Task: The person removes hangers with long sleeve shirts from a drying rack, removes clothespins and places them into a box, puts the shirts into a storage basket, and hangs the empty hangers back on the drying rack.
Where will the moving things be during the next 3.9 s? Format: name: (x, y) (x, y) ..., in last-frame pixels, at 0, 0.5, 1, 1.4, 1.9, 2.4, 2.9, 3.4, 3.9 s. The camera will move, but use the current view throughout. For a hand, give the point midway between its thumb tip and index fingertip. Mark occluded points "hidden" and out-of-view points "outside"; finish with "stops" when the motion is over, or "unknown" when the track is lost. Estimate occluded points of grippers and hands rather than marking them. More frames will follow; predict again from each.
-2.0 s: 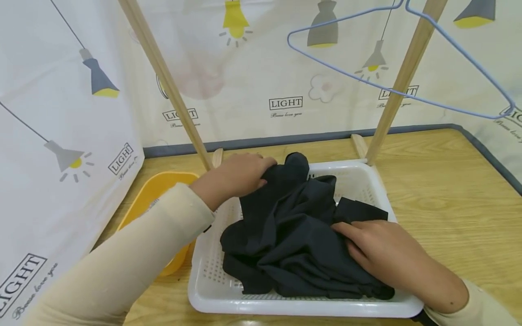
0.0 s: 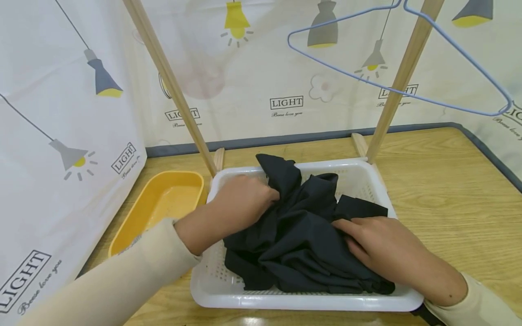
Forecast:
left hand: (271, 200) (268, 216) (262, 233) (263, 249) (259, 263) (254, 279) (242, 279) (232, 232) (245, 247)

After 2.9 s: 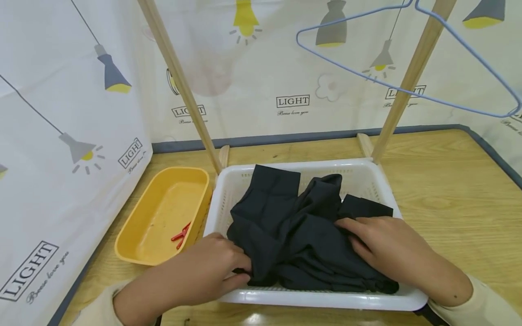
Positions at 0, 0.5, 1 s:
left hand: (247, 275) (237, 229) (250, 243)

